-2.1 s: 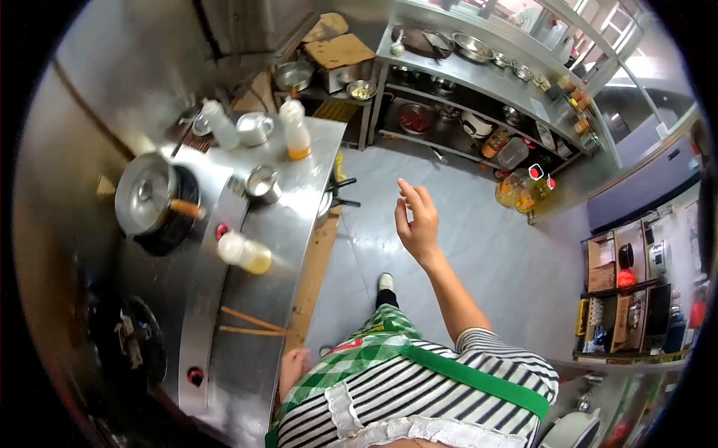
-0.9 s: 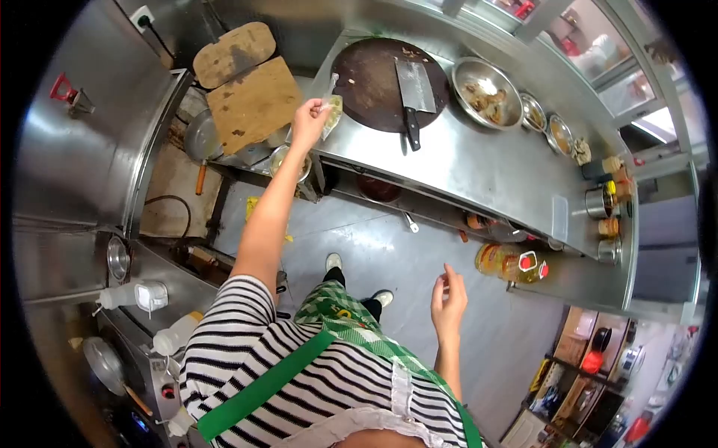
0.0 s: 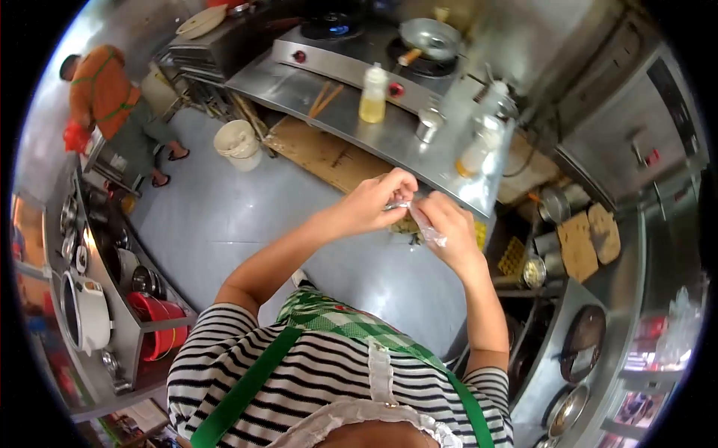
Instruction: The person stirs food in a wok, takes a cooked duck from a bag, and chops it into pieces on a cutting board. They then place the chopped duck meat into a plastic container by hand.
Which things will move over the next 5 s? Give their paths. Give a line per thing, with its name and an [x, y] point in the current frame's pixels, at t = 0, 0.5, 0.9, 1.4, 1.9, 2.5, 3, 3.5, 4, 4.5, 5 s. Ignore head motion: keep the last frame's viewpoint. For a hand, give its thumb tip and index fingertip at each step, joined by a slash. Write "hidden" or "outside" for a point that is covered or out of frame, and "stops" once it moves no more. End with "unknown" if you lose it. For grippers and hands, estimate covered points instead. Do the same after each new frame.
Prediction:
small clear bag of pickled greens: [412, 218] [173, 75] [206, 17] [217, 13] [217, 17] [219, 39] [202, 55] [127, 132] [81, 177] [70, 164] [72, 150]
left hand: [405, 210]/[411, 187] [229, 115]/[232, 101] [236, 68]/[238, 67] [243, 51]/[244, 50] [246, 58]/[247, 59] [239, 50]/[242, 50] [220, 62]/[226, 61] [148, 135]/[151, 131] [105, 179]/[108, 175] [96, 173]/[99, 169] [97, 169]/[100, 165]
right hand: [418, 218]/[422, 211] [242, 112]/[244, 107] [243, 65]/[240, 61] [265, 63]/[263, 60] [255, 65]/[259, 65] [276, 80]/[281, 78] [238, 65]/[239, 68] [165, 136]/[169, 131] [127, 173]/[129, 173] [110, 159]/[110, 159] [104, 150]/[105, 149]

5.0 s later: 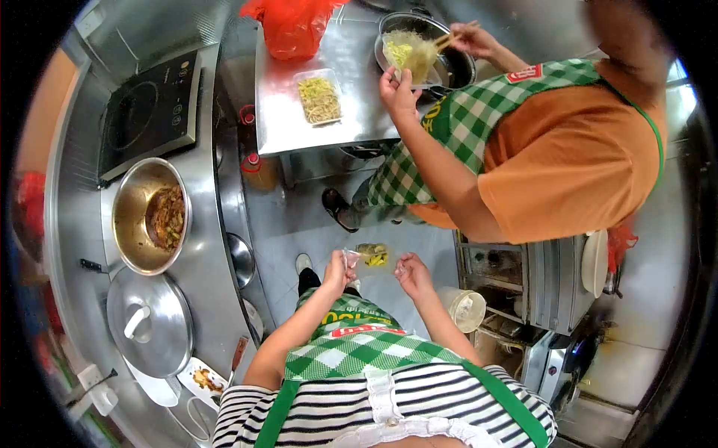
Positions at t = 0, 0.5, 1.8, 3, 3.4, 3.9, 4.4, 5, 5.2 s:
small clear bag of pickled greens: [374, 256] [379, 263] [339, 373] [384, 410] [473, 408] [536, 388] [557, 360] [546, 352] [538, 345]
left hand: [341, 252]/[358, 256] [358, 245]/[371, 257] [327, 387]/[331, 387] [367, 416]/[372, 416] [475, 410]/[470, 404] [542, 378]/[539, 378] [561, 351]/[567, 347] [551, 359]/[555, 356] [539, 354]/[540, 350]
right hand: [404, 263]/[406, 258] [406, 252]/[405, 254] [341, 361]/[343, 361] [410, 401]/[406, 402] [485, 406]/[483, 406] [543, 395]/[543, 392] [563, 406]/[562, 405] [575, 395]/[578, 391] [586, 385]/[584, 385]

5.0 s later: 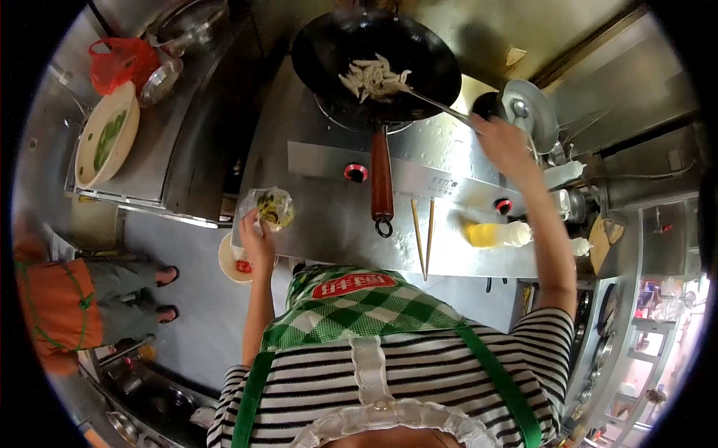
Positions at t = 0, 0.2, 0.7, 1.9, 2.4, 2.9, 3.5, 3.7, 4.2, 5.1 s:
long metal spatula: [438, 104] [437, 60] [402, 55] [407, 73] [394, 51] [446, 100] [456, 92] [433, 75] [408, 62] [424, 66]
sliced meat pieces: [374, 78] [356, 62] [341, 55] [349, 63] [369, 71] [383, 93] [383, 92] [375, 77] [369, 76] [379, 77]
left hand: [262, 220]/[256, 209] [241, 247]/[235, 241] [243, 290]/[244, 290] [264, 297]/[272, 295] [257, 291]/[261, 290] [263, 295]/[270, 294] [258, 295]/[263, 295] [273, 297]/[274, 302] [265, 292]/[272, 293] [263, 290]/[267, 291]
right hand: [485, 133]/[476, 119] [478, 83]/[481, 85] [458, 76]/[455, 67] [432, 81]/[445, 85] [450, 52]/[428, 43] [504, 124]/[484, 111] [519, 104]/[496, 94] [484, 92]/[467, 79] [447, 86]/[434, 70] [474, 88]/[454, 74]

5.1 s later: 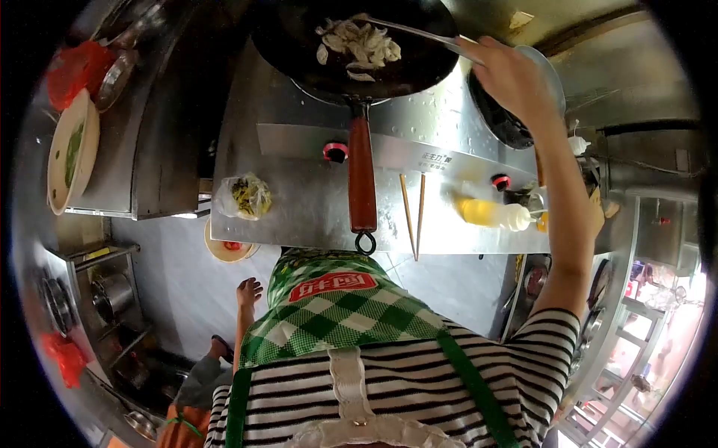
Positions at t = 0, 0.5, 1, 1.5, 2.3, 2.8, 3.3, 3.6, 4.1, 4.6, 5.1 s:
long metal spatula: [415, 31] [444, 61] [416, 41] [444, 57] [438, 57] [454, 64] [426, 51] [409, 32] [431, 56] [517, 43] [473, 49]
left hand: [250, 278]/[255, 277] [254, 282]/[259, 279] [253, 264]/[257, 262] [258, 273]/[265, 273] [264, 280]/[264, 279] [252, 268]/[258, 267] [254, 271]/[262, 273] [256, 269]/[263, 269] [263, 272]/[267, 273] [258, 272]/[263, 269] [280, 250]/[279, 255]
right hand: [480, 61]/[454, 42] [512, 95]/[492, 71] [486, 73]/[467, 55] [506, 89]/[483, 70] [491, 97]/[475, 73] [519, 109]/[504, 84] [479, 82]/[460, 65] [459, 67]/[444, 45] [489, 101]/[477, 77] [531, 148]/[526, 144] [512, 135]/[515, 119]

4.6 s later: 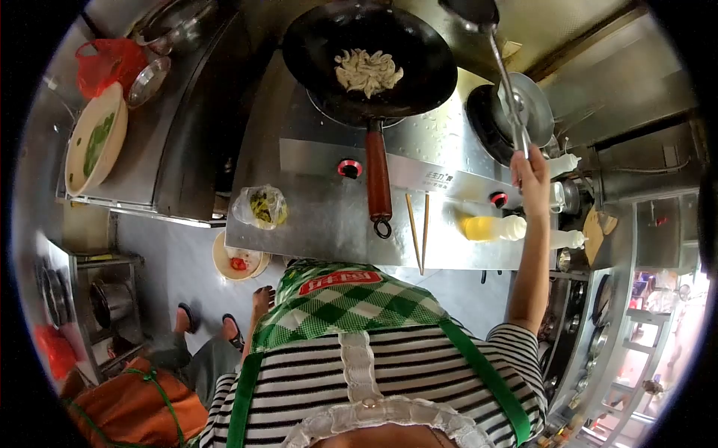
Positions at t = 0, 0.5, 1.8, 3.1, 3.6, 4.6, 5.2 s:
long metal spatula: [500, 65] [466, 74] [398, 52] [405, 87] [374, 9] [411, 87] hidden
sliced meat pieces: [368, 72] [368, 72] [346, 41] [330, 62] [340, 56] [372, 74] [540, 259]
left hand: [267, 285]/[272, 283] [292, 261]/[290, 267] [277, 321]/[277, 307] [286, 319]/[286, 308] [286, 322]/[286, 312] [256, 315]/[259, 307] [436, 344]/[437, 342]
right hand: [518, 150]/[514, 149] [502, 142]/[504, 131] [434, 70]/[443, 68] [458, 88]/[474, 92] [419, 3]/outside [451, 124]/[448, 108] [524, 357]/[540, 352]

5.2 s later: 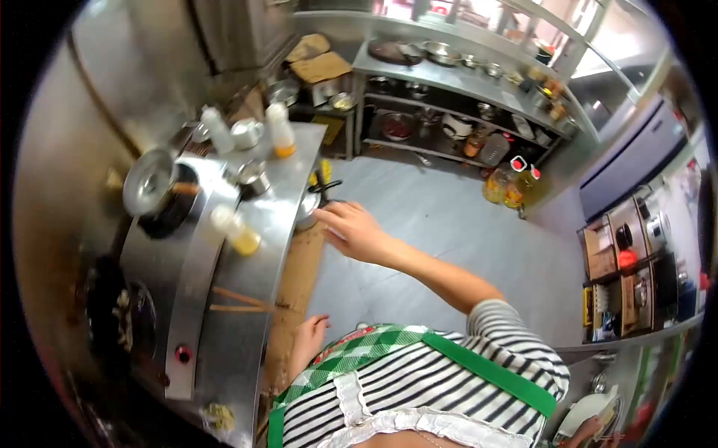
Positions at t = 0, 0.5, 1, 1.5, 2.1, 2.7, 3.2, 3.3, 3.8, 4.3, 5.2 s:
cooked brown duck: hidden hidden outside outside outside outside [444, 15] [440, 19] [395, 46] [409, 47] [404, 38]
cleaver with black handle: [409, 52] [409, 52] [409, 52] [409, 52] [409, 52] [409, 52] [409, 52] [409, 52] [409, 52] [411, 49] [424, 38]
left hand: [323, 323]/[327, 317] [361, 222]/[361, 229] [409, 27]/[408, 27] outside outside unknown
right hand: [327, 232]/[315, 213] [382, 121]/[379, 111] [470, 118]/[471, 117] outside outside unknown

